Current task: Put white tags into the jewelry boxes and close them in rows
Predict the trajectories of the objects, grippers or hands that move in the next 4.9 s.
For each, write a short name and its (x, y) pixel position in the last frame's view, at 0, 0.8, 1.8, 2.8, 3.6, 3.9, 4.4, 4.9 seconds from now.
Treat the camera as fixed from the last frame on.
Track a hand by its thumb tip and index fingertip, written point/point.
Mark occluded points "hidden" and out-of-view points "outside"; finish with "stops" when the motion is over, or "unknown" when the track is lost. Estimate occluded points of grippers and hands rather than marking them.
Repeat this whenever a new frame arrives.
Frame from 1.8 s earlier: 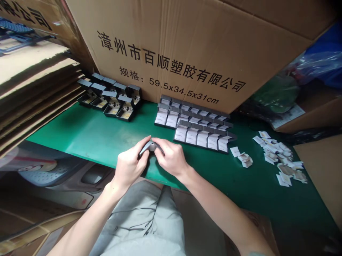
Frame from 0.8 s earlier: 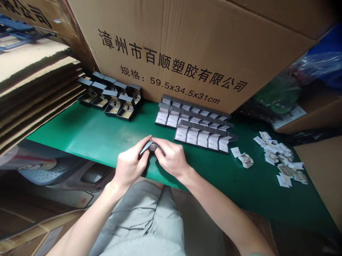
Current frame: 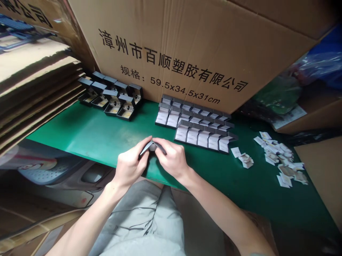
right hand: (158, 146)/(151, 141) (158, 147)/(153, 129) (154, 144)/(150, 138) (158, 147)/(150, 139) (158, 146)/(150, 140) (159, 147)/(150, 139) (160, 149)/(150, 137) (161, 148)/(151, 132)

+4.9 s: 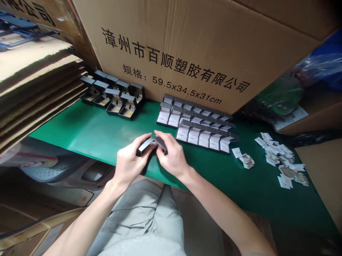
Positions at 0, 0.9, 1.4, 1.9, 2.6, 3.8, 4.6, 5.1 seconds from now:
dark gray hinged jewelry box: (151, 145) (152, 137) (151, 136) (151, 136) (143, 131) (131, 126) (146, 132) (147, 131)
small stack of white tags: (247, 161) (247, 161) (250, 164) (167, 142) (158, 132) (153, 148) (151, 138) (150, 137)
left hand: (154, 146)/(151, 136) (154, 149)/(146, 132) (154, 148)/(146, 132) (153, 150)/(144, 132) (150, 145)/(134, 129) (133, 132)/(125, 123) (150, 145)/(139, 127) (148, 143)/(140, 127)
right hand: (162, 147)/(153, 131) (207, 141)/(203, 133) (246, 163)/(249, 159) (157, 154)/(167, 141) (154, 136)/(163, 126) (153, 153)/(150, 145) (152, 145)/(147, 139) (152, 142)/(149, 138)

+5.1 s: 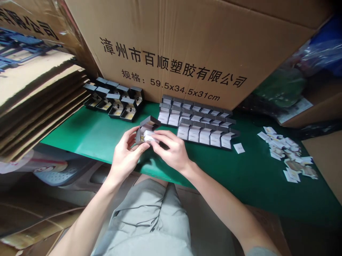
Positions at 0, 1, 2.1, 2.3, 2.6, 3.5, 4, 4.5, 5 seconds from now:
dark gray hinged jewelry box: (147, 132) (149, 131) (147, 130) (146, 131) (147, 132) (150, 136) (147, 135) (139, 137) (147, 136)
small stack of white tags: (150, 137) (147, 137) (146, 137) (146, 137) (146, 137) (147, 141) (147, 141) (144, 142) (148, 143)
left hand: (149, 143)/(140, 128) (147, 144)/(141, 129) (145, 142)/(141, 127) (145, 144)/(139, 128) (146, 144)/(141, 129) (151, 147)/(139, 134) (148, 146)/(139, 132) (140, 138)/(142, 131) (151, 147)/(148, 131)

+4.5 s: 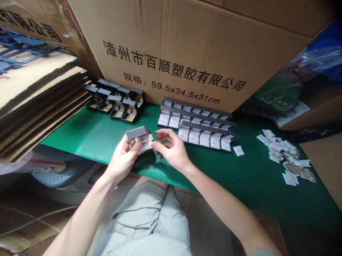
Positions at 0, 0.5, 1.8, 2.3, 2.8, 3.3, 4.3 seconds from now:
dark gray hinged jewelry box: (140, 139) (148, 138) (152, 141) (146, 142) (142, 136) (150, 144) (147, 144)
small stack of white tags: (145, 144) (149, 145) (153, 149) (148, 148) (146, 141) (153, 151) (150, 149)
left hand: (141, 140)/(143, 132) (152, 149)/(149, 133) (154, 150)/(152, 136) (143, 142)/(146, 134) (145, 142)/(147, 133) (150, 148)/(152, 136) (149, 144)/(151, 137)
right hand: (149, 144)/(155, 135) (153, 141)/(153, 141) (153, 141)/(156, 144) (152, 140)/(154, 139) (147, 144)/(153, 149) stops

